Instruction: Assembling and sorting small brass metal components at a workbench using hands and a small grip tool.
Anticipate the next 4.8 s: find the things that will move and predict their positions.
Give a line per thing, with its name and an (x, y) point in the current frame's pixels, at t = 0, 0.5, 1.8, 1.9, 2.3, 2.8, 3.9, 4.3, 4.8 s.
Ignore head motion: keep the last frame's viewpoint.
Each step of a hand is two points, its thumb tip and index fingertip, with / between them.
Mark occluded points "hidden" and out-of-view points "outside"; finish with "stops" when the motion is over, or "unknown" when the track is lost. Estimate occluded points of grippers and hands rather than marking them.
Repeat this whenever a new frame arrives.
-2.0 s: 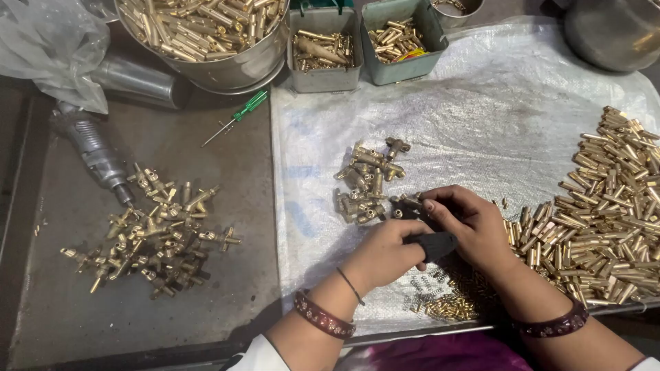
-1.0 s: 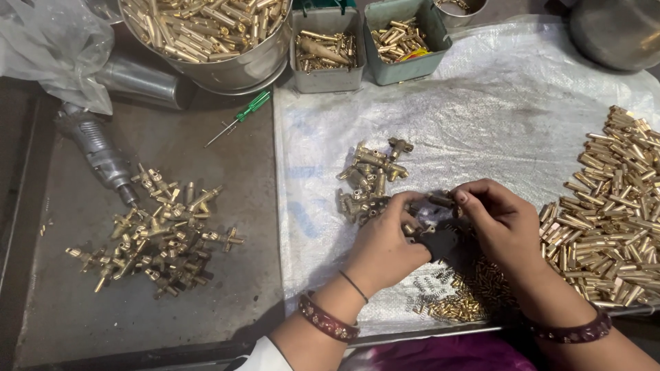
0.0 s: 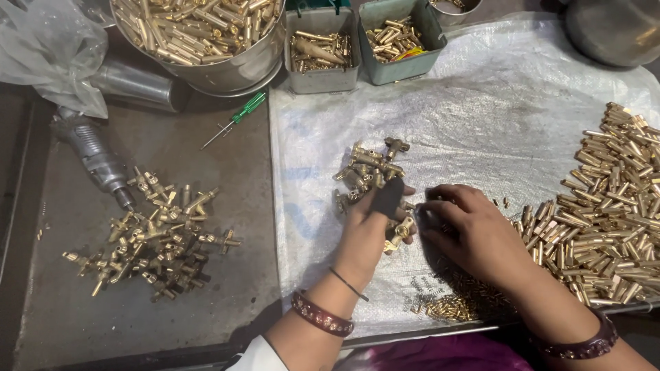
bunch of brass valve fittings: (400, 229) (402, 232) (414, 240) (414, 239) (416, 241) stops
left hand: (393, 193)/(411, 193) (390, 209)/(409, 192) (422, 226)/(433, 222) (422, 228)/(434, 221) (422, 232)/(434, 225) (423, 236)/(433, 223) (422, 234)/(431, 233) stops
right hand: (430, 233)/(427, 203) (437, 241)/(429, 219) (450, 253)/(440, 226) (450, 251)/(443, 226) (451, 251)/(438, 220) (445, 249)/(436, 223) (444, 246)/(436, 218) stops

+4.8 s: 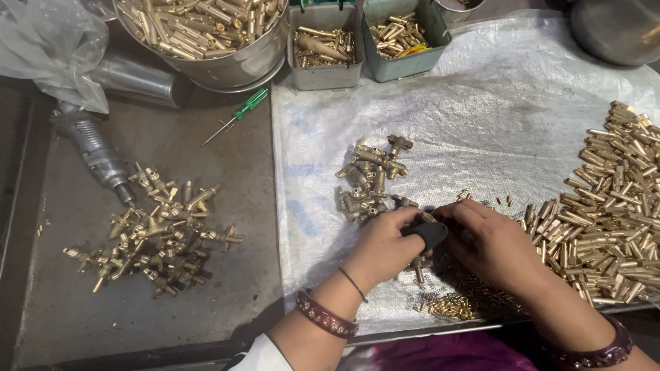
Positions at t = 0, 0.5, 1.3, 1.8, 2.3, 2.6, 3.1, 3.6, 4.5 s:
left hand: (429, 235)/(433, 230) (428, 236)/(434, 228) (424, 244)/(430, 223) (424, 245)/(430, 226) (423, 248)/(432, 228) stops

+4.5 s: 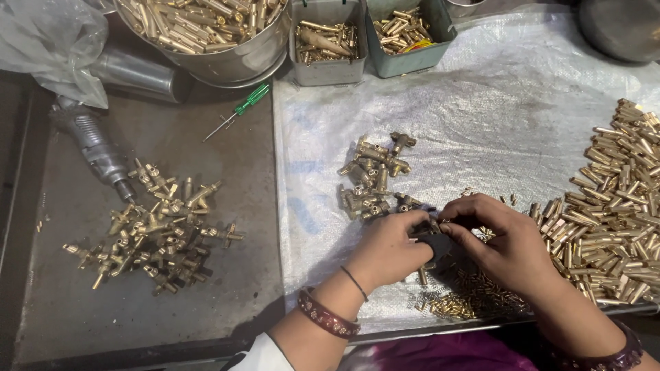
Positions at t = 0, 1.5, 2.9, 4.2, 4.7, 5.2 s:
right hand: (450, 233)/(446, 216) (450, 228)/(453, 216) (534, 213)/(532, 190) (528, 238)/(529, 214) (530, 243)/(525, 216) (478, 236)/(471, 208)

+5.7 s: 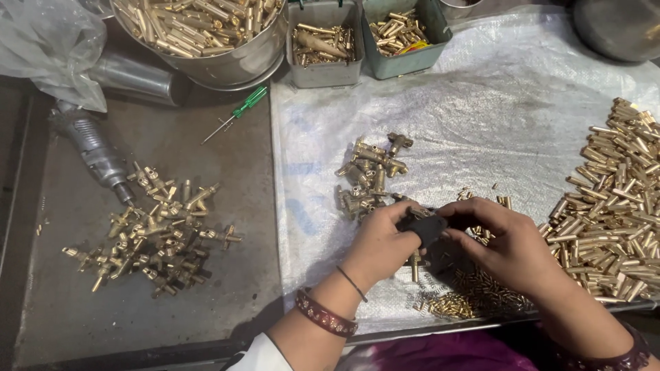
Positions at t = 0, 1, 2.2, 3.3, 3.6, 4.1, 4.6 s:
left hand: (421, 234)/(432, 219) (424, 236)/(430, 221) (426, 235)/(429, 225) (424, 243)/(433, 230) (423, 245)/(431, 229) (425, 248)/(433, 229) (422, 252)/(430, 222)
right hand: (450, 238)/(446, 211) (451, 234)/(452, 221) (453, 233)/(451, 221) (452, 229)/(443, 218) (460, 223)/(452, 211) (457, 223)/(446, 212) (458, 217)/(448, 206)

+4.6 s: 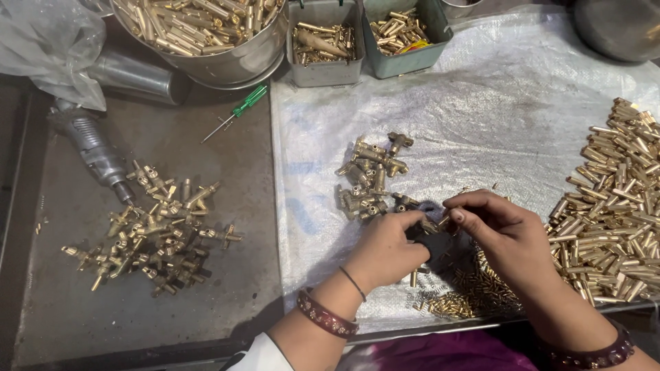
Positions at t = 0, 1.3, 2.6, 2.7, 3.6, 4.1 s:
bunch of brass valve fittings: (420, 243) (420, 250) (418, 260) (418, 260) (417, 249) (415, 242)
left hand: (423, 251)/(431, 221) (424, 254)/(436, 234) (439, 228)/(434, 253) (441, 229)/(433, 254) (429, 231)/(435, 239) (418, 229)/(430, 230)
right hand: (459, 216)/(449, 205) (455, 224)/(445, 214) (446, 246)/(446, 197) (446, 248)/(445, 198) (438, 245)/(441, 197) (446, 236)/(448, 191)

